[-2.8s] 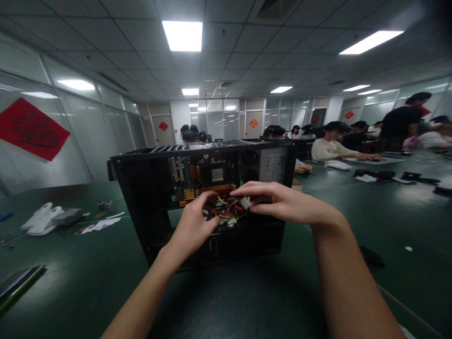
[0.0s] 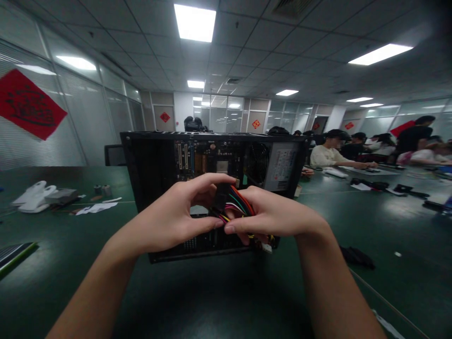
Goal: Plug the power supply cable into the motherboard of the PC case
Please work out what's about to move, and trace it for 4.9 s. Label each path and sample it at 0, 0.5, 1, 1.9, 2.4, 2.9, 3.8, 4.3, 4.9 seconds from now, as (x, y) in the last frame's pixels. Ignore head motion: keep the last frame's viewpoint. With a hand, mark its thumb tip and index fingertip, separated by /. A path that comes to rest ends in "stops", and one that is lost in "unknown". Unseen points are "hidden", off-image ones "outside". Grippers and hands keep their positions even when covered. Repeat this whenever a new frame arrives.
multicolored power supply cable bundle: (234, 205) (235, 208) (225, 206) (229, 219) (239, 206) (239, 206) (215, 190) (212, 190) (208, 189)
left hand: (226, 226)/(236, 183) (227, 222)/(236, 182) (215, 221)/(224, 187) (239, 252)/(241, 195) (222, 201)/(224, 164) (213, 191)/(221, 177) (185, 172)/(186, 160) (183, 172)/(185, 158) (184, 172)/(182, 163)
right hand: (225, 234)/(234, 228) (228, 205)/(241, 231) (216, 225)/(202, 210) (229, 241)/(214, 232) (220, 200)/(216, 197) (216, 188)/(213, 183) (249, 228)/(255, 212) (230, 196)/(223, 194) (230, 193)/(224, 192)

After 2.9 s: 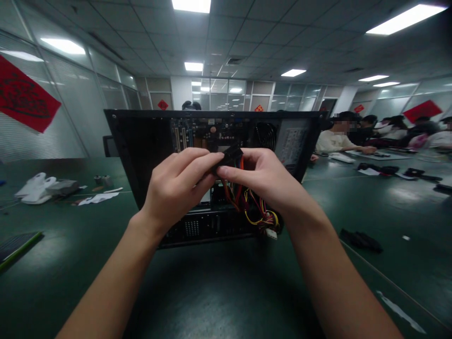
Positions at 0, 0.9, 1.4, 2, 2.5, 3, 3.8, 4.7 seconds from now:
multicolored power supply cable bundle: (242, 190) (215, 175) (212, 175) (208, 175) (208, 174) (218, 183) (223, 193) (221, 195)
left hand: (213, 175)/(221, 158) (181, 156)/(182, 143) (179, 156)/(180, 140) (180, 156)/(177, 147) (182, 156)/(178, 147) (201, 168)/(201, 161) (215, 182)/(219, 180) (214, 184)/(216, 185)
right hand: (215, 169)/(212, 166) (252, 214)/(258, 198) (232, 182)/(224, 180) (231, 179)/(225, 178) (234, 183)/(224, 183) unknown

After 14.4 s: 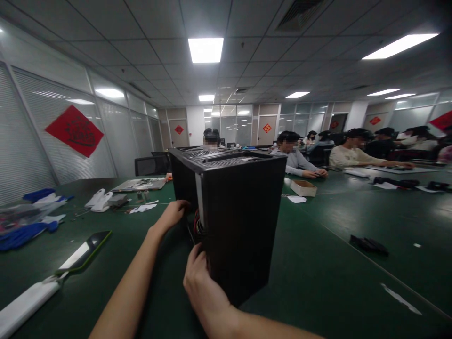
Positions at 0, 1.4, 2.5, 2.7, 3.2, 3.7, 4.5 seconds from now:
multicolored power supply cable bundle: (198, 224) (198, 224) (240, 197) (249, 191) (247, 194) (245, 198) (238, 188)
black open PC case: (225, 218) (234, 195) stops
left hand: (183, 210)/(192, 209) (211, 218)/(215, 221) (225, 198)/(232, 183) (233, 197)/(241, 195) (232, 192)/(237, 186) (234, 191)/(234, 185) (232, 189)/(229, 186)
right hand: (189, 273)/(191, 255) (266, 217)/(270, 217) (238, 174)/(236, 173) (248, 166)/(244, 166) (246, 167)/(238, 166) (241, 174)/(231, 171) (238, 189)/(230, 167)

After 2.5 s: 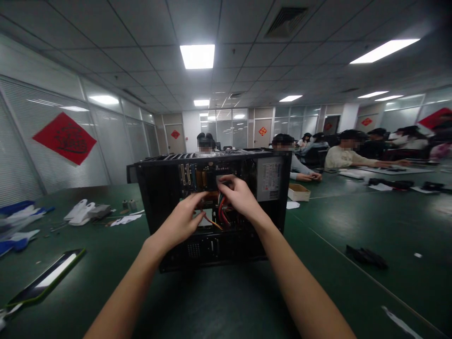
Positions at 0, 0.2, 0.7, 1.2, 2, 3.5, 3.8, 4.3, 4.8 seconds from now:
multicolored power supply cable bundle: (223, 207) (231, 202) (227, 206) (225, 210) (218, 199) (219, 206) (222, 213) (223, 217) (223, 217)
left hand: (203, 211)/(212, 193) (210, 210)/(220, 207) (207, 206)/(213, 198) (210, 204)/(211, 196) (207, 202)/(204, 198) (207, 195)/(210, 187) (211, 199)/(213, 195) (212, 208)/(215, 207) unknown
right hand: (218, 184)/(217, 181) (225, 175)/(223, 175) (220, 178)/(213, 176) (215, 186)/(205, 182) (212, 203)/(204, 177) (223, 192)/(208, 184) (223, 198)/(215, 193) (232, 210)/(229, 209) (231, 211)/(229, 210)

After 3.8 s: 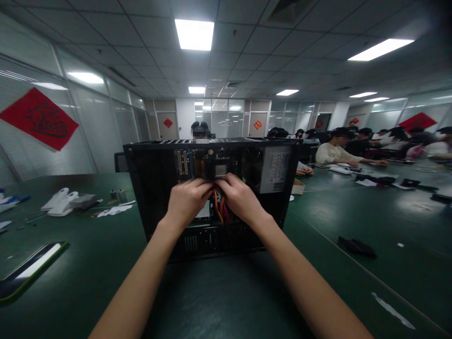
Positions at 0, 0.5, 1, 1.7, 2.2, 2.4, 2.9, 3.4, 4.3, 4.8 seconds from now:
left hand: (211, 190)/(213, 187) (210, 200)/(213, 199) unknown
right hand: (223, 189)/(214, 184) (231, 202)/(227, 201) (229, 204)/(227, 203) (228, 206)/(226, 205) (226, 207)/(225, 206) (226, 207)/(226, 206) (229, 204)/(224, 203) (226, 199)/(221, 199) (225, 198)/(223, 198) (230, 201)/(225, 201)

